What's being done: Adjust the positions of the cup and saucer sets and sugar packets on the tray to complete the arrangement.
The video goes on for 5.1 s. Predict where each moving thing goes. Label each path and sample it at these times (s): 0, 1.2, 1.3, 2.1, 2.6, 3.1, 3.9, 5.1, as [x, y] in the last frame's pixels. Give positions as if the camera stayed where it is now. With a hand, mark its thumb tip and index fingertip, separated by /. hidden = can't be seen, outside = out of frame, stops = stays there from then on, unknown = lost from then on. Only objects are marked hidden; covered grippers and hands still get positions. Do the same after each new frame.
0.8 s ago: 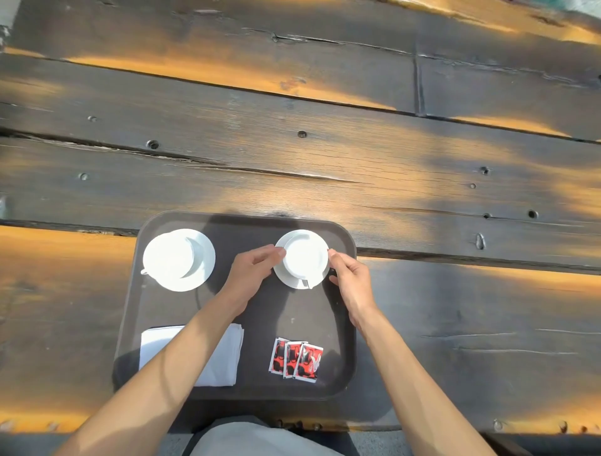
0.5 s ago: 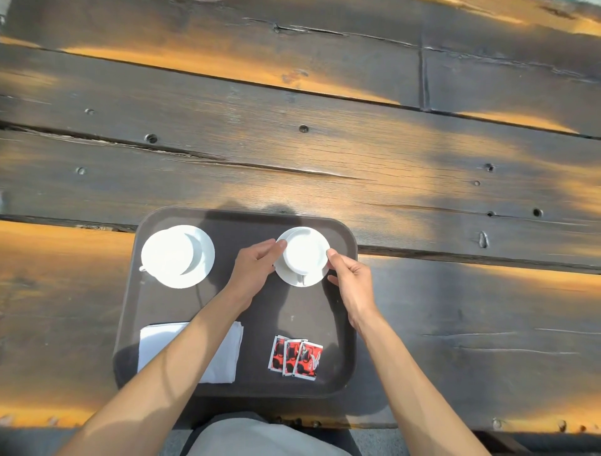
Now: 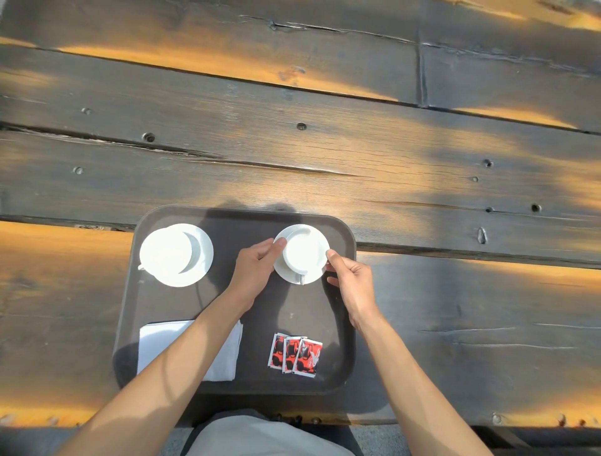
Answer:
white cup and saucer: [174, 254] [174, 254] [174, 254] [174, 254] [173, 256] [181, 253] [199, 245] [201, 244]
left hand: [285, 242]/[293, 241] [285, 249]/[279, 238] [285, 250]/[282, 237] [110, 278]/[118, 256] [126, 247]/[140, 254] [148, 247]/[142, 251] [174, 247]/[173, 227] [163, 236]/[168, 233]
right hand: [330, 252]/[322, 270] [326, 254]/[324, 252] [326, 254]/[324, 252] [273, 272]/[273, 249] [195, 259]/[216, 251] [187, 253]/[210, 244] [209, 235]/[210, 244] [221, 227]/[224, 226]

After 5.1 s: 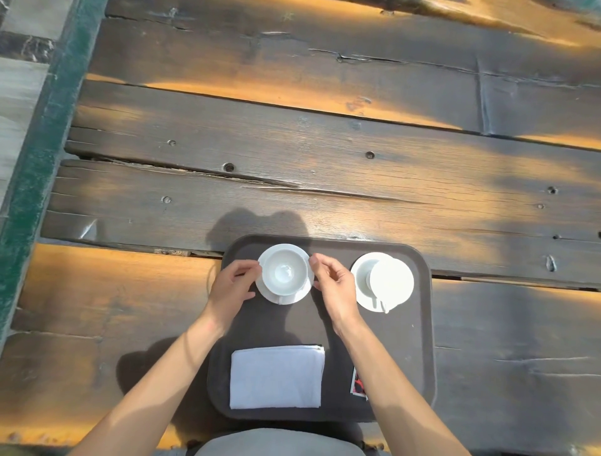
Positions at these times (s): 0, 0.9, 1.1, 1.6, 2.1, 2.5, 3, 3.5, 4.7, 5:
red sugar packets: [359, 385] [359, 385] [359, 385] [359, 385] [359, 385] [359, 385] [359, 385] [359, 385] [375, 378] [380, 375]
left hand: [258, 267]/[259, 263] [261, 267]/[265, 261] [260, 269]/[266, 264] [261, 270]/[267, 265] [254, 274]/[258, 262] [230, 357]/[225, 346] [235, 362]/[235, 356] [263, 381]/[255, 343] [376, 388]/[360, 374] [378, 390]/[369, 376]
right hand: [312, 259]/[310, 257] [307, 267]/[304, 267] [307, 266]/[302, 269] [306, 264]/[302, 270] [313, 265]/[307, 274] [326, 347]/[326, 344] [319, 364]/[325, 356] [294, 381]/[307, 346] [385, 386]/[397, 366] [389, 384]/[395, 359]

